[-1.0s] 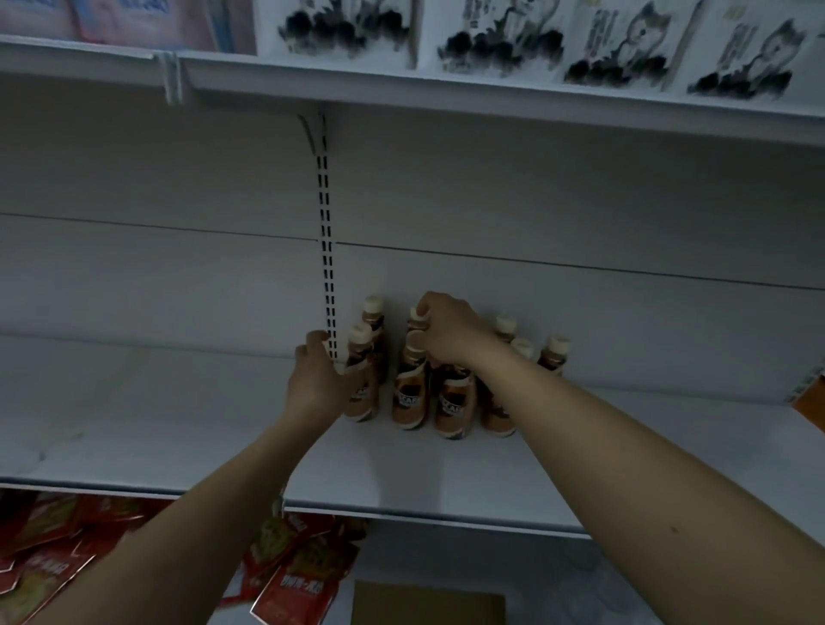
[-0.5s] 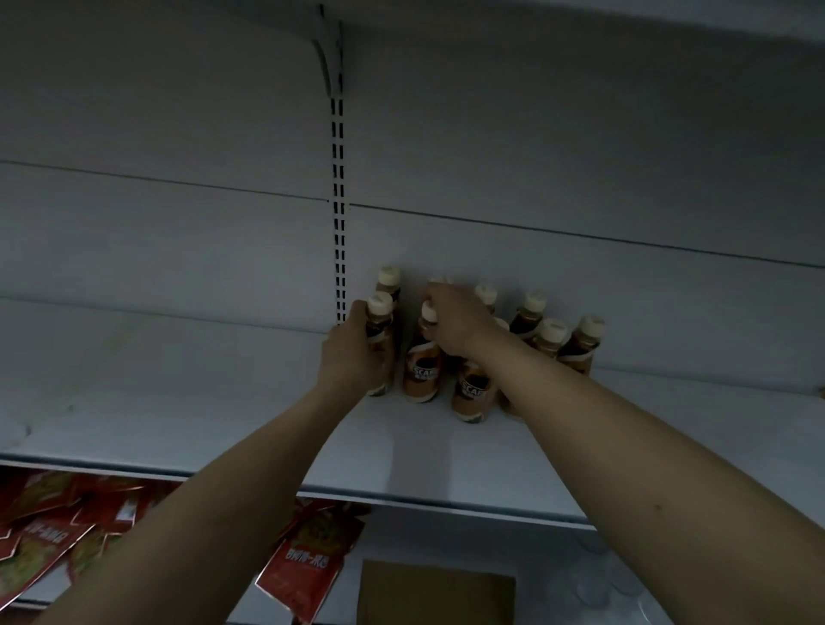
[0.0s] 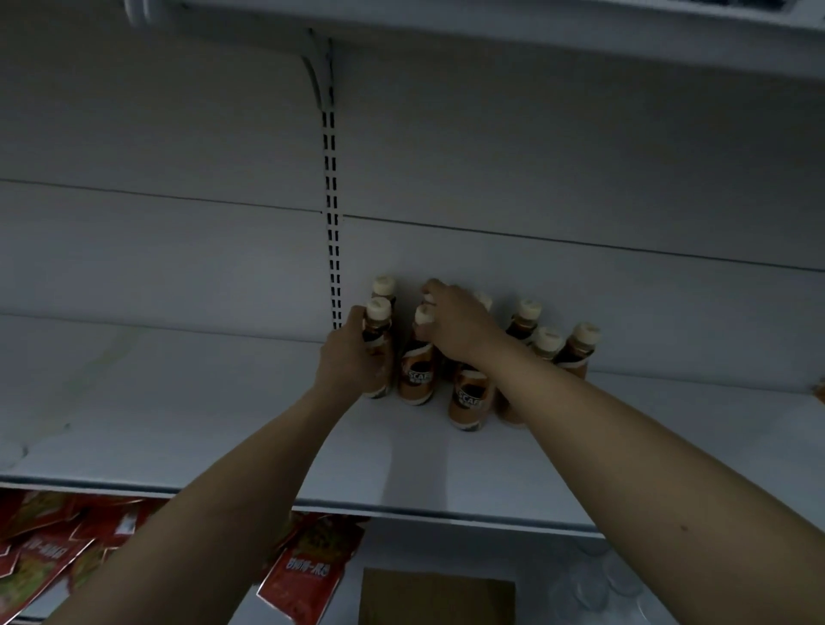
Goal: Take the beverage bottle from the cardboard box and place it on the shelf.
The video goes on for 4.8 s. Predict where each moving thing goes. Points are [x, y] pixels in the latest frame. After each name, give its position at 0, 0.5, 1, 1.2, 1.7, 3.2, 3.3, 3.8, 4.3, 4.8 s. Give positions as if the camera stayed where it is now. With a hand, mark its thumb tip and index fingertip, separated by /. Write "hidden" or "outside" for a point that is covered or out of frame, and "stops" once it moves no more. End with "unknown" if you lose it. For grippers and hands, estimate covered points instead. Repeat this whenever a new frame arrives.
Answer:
brown coffee bottle with cream cap: [470, 390] [479, 382] [480, 384] [476, 382] [463, 369] hidden hidden hidden hidden [464, 361]
brown coffee bottle with cream cap: [534, 365] [534, 365] [534, 365] [534, 365] [534, 365] [510, 371] stops
brown coffee bottle with cream cap: [522, 326] [522, 326] [522, 326] [522, 326] [522, 326] [517, 308] stops
brown coffee bottle with cream cap: [576, 356] [576, 356] [576, 356] [576, 356] [576, 356] [576, 356] [576, 356] [594, 363] [572, 354] [574, 350]
left hand: [385, 347]/[368, 318] [478, 384]/[476, 338] [490, 360]/[490, 314] [481, 347]/[488, 308] [471, 338]/[468, 301] [510, 339]/[509, 309] [509, 341]/[513, 304] [506, 335]/[521, 302] [509, 336]/[520, 304] [480, 313]/[452, 276]
right hand: [419, 325]/[423, 297] [483, 316]/[486, 292] [486, 311]/[480, 297] [486, 307]/[480, 295] [473, 300]/[475, 292] [512, 311]/[513, 289] [523, 303]/[530, 281] [563, 350]/[567, 333] [536, 344]/[545, 329] [537, 336]/[553, 317]

